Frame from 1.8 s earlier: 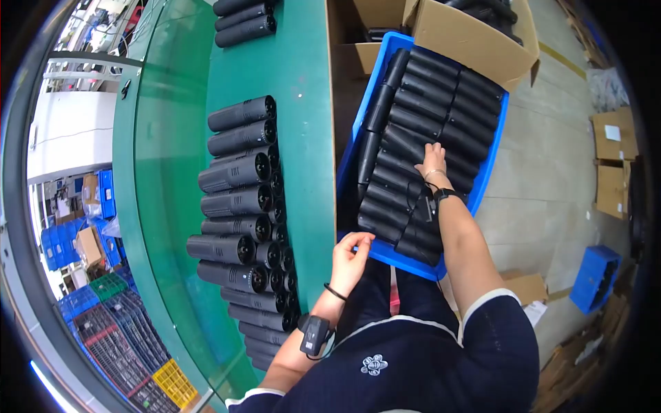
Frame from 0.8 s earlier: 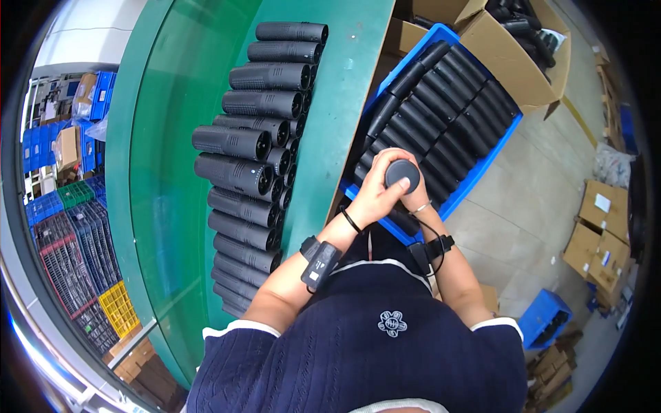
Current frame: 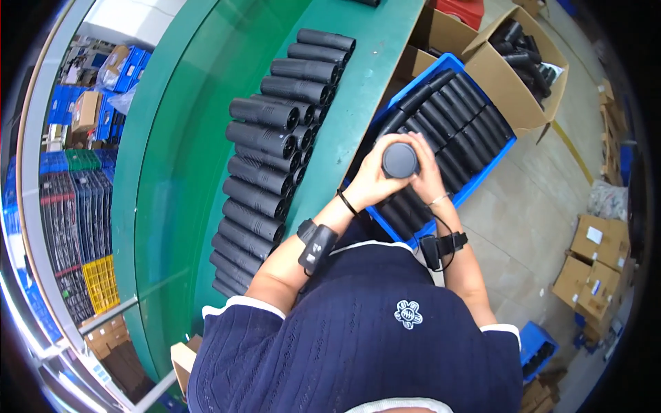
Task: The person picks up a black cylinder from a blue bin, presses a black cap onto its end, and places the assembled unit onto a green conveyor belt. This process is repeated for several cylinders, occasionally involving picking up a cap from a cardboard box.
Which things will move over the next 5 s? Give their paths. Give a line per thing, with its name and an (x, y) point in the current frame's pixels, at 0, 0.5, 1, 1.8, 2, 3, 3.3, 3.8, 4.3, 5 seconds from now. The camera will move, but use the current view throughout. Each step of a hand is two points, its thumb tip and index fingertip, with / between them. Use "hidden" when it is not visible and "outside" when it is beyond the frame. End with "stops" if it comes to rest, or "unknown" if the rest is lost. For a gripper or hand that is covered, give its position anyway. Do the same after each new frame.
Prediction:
black plastic cylinder: (400, 161) (390, 181) (381, 178) (379, 171) (380, 172) (380, 183) (385, 180) (383, 172) (382, 184) (380, 172)
left hand: (412, 178)/(405, 141) (395, 188)/(389, 159) (397, 187)/(381, 155) (392, 184)/(378, 151) (392, 186)/(380, 151) (390, 191)/(382, 158) (390, 187)/(381, 158) (391, 181)/(369, 155) (390, 187)/(379, 159) (394, 183)/(379, 158)
right hand: (409, 166)/(410, 137) (384, 190)/(392, 162) (391, 199)/(387, 158) (387, 193)/(388, 153) (385, 194)/(388, 154) (393, 188)/(384, 166) (377, 187)/(383, 164) (385, 184)/(382, 153) (389, 186)/(379, 162) (392, 173)/(386, 156)

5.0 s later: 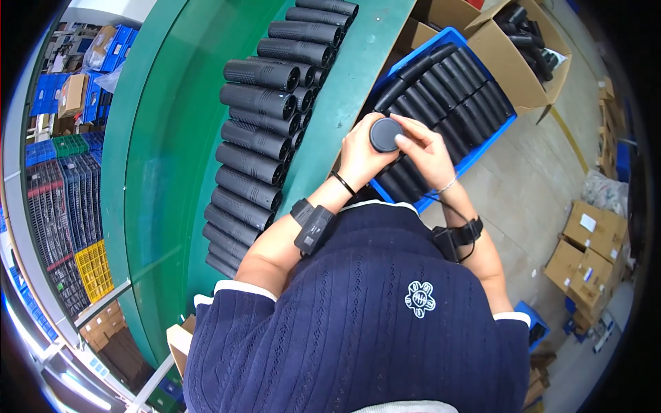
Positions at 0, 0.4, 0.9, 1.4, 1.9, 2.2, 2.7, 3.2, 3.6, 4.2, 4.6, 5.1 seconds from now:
black plastic cylinder: (386, 135) (399, 129) (368, 164) (310, 225) (253, 296) (241, 309) (243, 303) (243, 304) (245, 308) (249, 304) (241, 303) (244, 311)
left hand: (400, 148)/(385, 121) (408, 138)/(391, 108) (380, 175)/(361, 143) (329, 231)/(300, 208) (270, 297)/(245, 288) (247, 300)/(229, 306) (247, 293)/(235, 304) (247, 292)/(236, 303) (252, 302)/(234, 308) (258, 299)/(237, 300) (248, 299)/(234, 303) (255, 309)/(233, 306)
right hand: (400, 136)/(393, 118) (418, 109)/(406, 106) (381, 149)/(369, 141) (327, 221)/(309, 207) (257, 288)/(246, 284) (233, 300)/(229, 300) (238, 306)/(231, 303) (231, 303)/(232, 304) (223, 296)/(230, 297) (245, 300)/(239, 298) (232, 303)/(232, 299) (250, 311)/(233, 306)

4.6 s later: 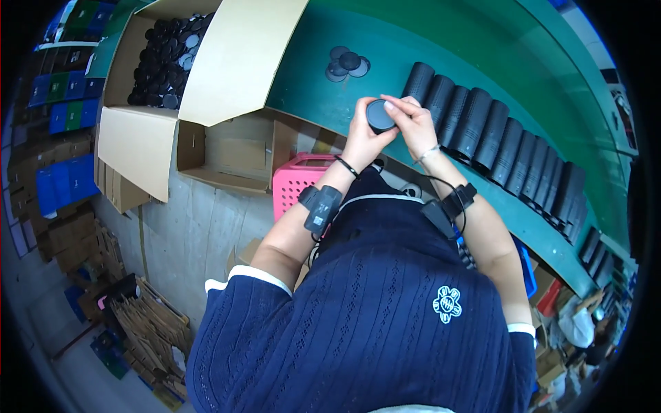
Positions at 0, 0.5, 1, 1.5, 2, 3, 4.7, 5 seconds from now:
black plastic cylinder: (381, 116) (414, 144) (470, 200) (479, 226) (490, 225) (494, 224) (559, 181) (557, 179)
left hand: (396, 130)/(376, 103) (423, 165)/(419, 125) (463, 216)/(488, 194) (472, 237)/(491, 222) (482, 239)/(501, 224) (492, 239)/(511, 221) (483, 187)/(485, 189) (493, 222)/(483, 226)
right hand: (388, 105)/(382, 99) (429, 163)/(426, 129) (484, 212)/(486, 200) (478, 231)/(491, 228) (499, 242)/(510, 232) (498, 241)/(506, 217) (551, 198)/(560, 201) (497, 257)/(495, 260)

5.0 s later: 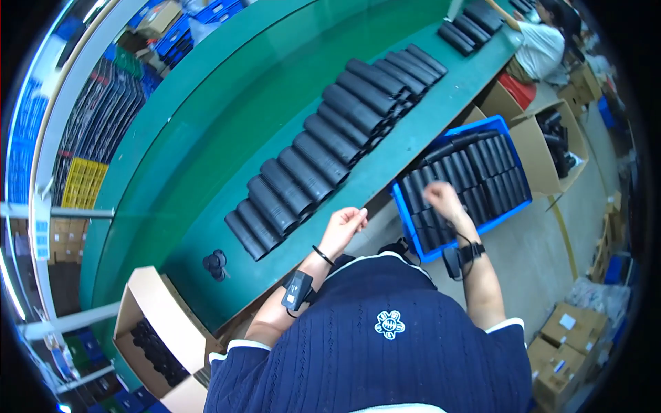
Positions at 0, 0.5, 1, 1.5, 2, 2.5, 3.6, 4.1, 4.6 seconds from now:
black plastic cylinder: hidden hidden (481, 198) (457, 199) (440, 179) (437, 192) (356, 134) (348, 130) (320, 129)
left hand: (364, 210)/(367, 220) (434, 196)/(431, 206) (451, 197)/(450, 202) (469, 193)/(452, 180) (448, 178)/(430, 157) (436, 211)/(427, 174) (368, 151)/(343, 124) (369, 146)/(339, 130) (325, 130)/(303, 131)
right hand: (426, 193)/(431, 194) (500, 255)/(501, 253) (480, 213)/(490, 205) (463, 209)/(460, 197) (458, 206)/(455, 174) (443, 168)/(440, 171) (407, 132)/(409, 130) (448, 177)/(449, 175) (474, 200)/(474, 197)

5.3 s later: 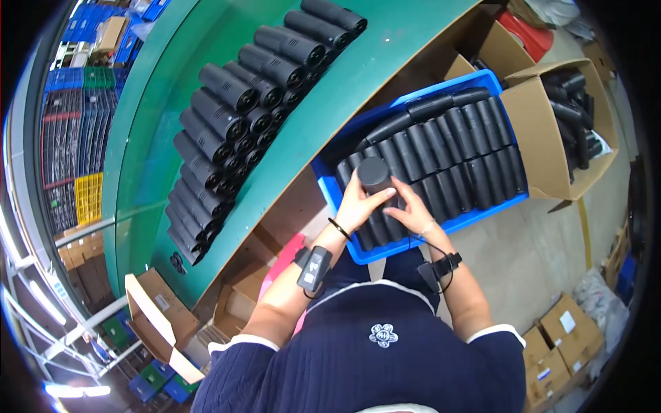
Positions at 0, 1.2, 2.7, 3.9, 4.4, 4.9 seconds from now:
black plastic cylinder: (378, 183) (255, 57) (249, 64) stops
black plastic cylinder: hidden hidden (355, 194) (271, 228) (197, 162) (189, 179)
left hand: (392, 196)/(376, 167) (314, 195)/(319, 188) (356, 211)/(346, 173) (254, 227)/(250, 201) (195, 158)/(186, 162) (196, 207)/(189, 204)
right hand: (391, 211)/(392, 174) (265, 81)/(278, 46) (341, 208)/(345, 177) (254, 226)/(245, 221) (338, 210)/(338, 206) (385, 154)/(381, 149)

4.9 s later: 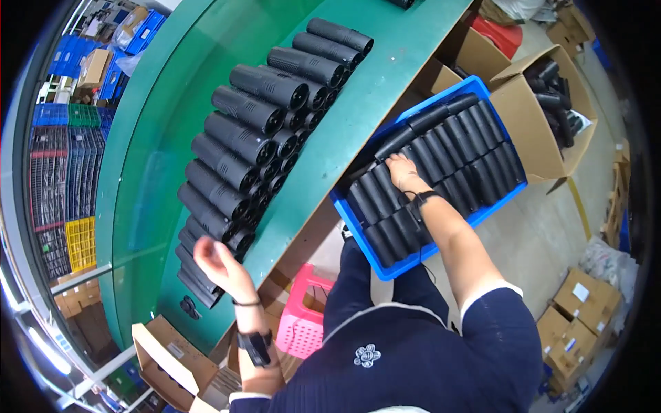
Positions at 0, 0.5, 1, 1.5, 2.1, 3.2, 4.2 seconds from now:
black plastic cylinder: hidden (367, 168) (370, 164) (382, 224) (399, 250) (333, 244) (205, 230)
left hand: (223, 240)/(213, 236) (347, 240)/(348, 235) (344, 230)/(346, 227) (363, 203)/(388, 207) (400, 273)/(393, 217) (338, 253)/(304, 229) (205, 248)/(179, 249)
right hand: (398, 169)/(393, 164) (387, 159)/(382, 155) (380, 159)/(381, 159) (392, 260)/(383, 236) (414, 218)/(394, 222) (358, 229)/(336, 214) (460, 171)/(460, 166)

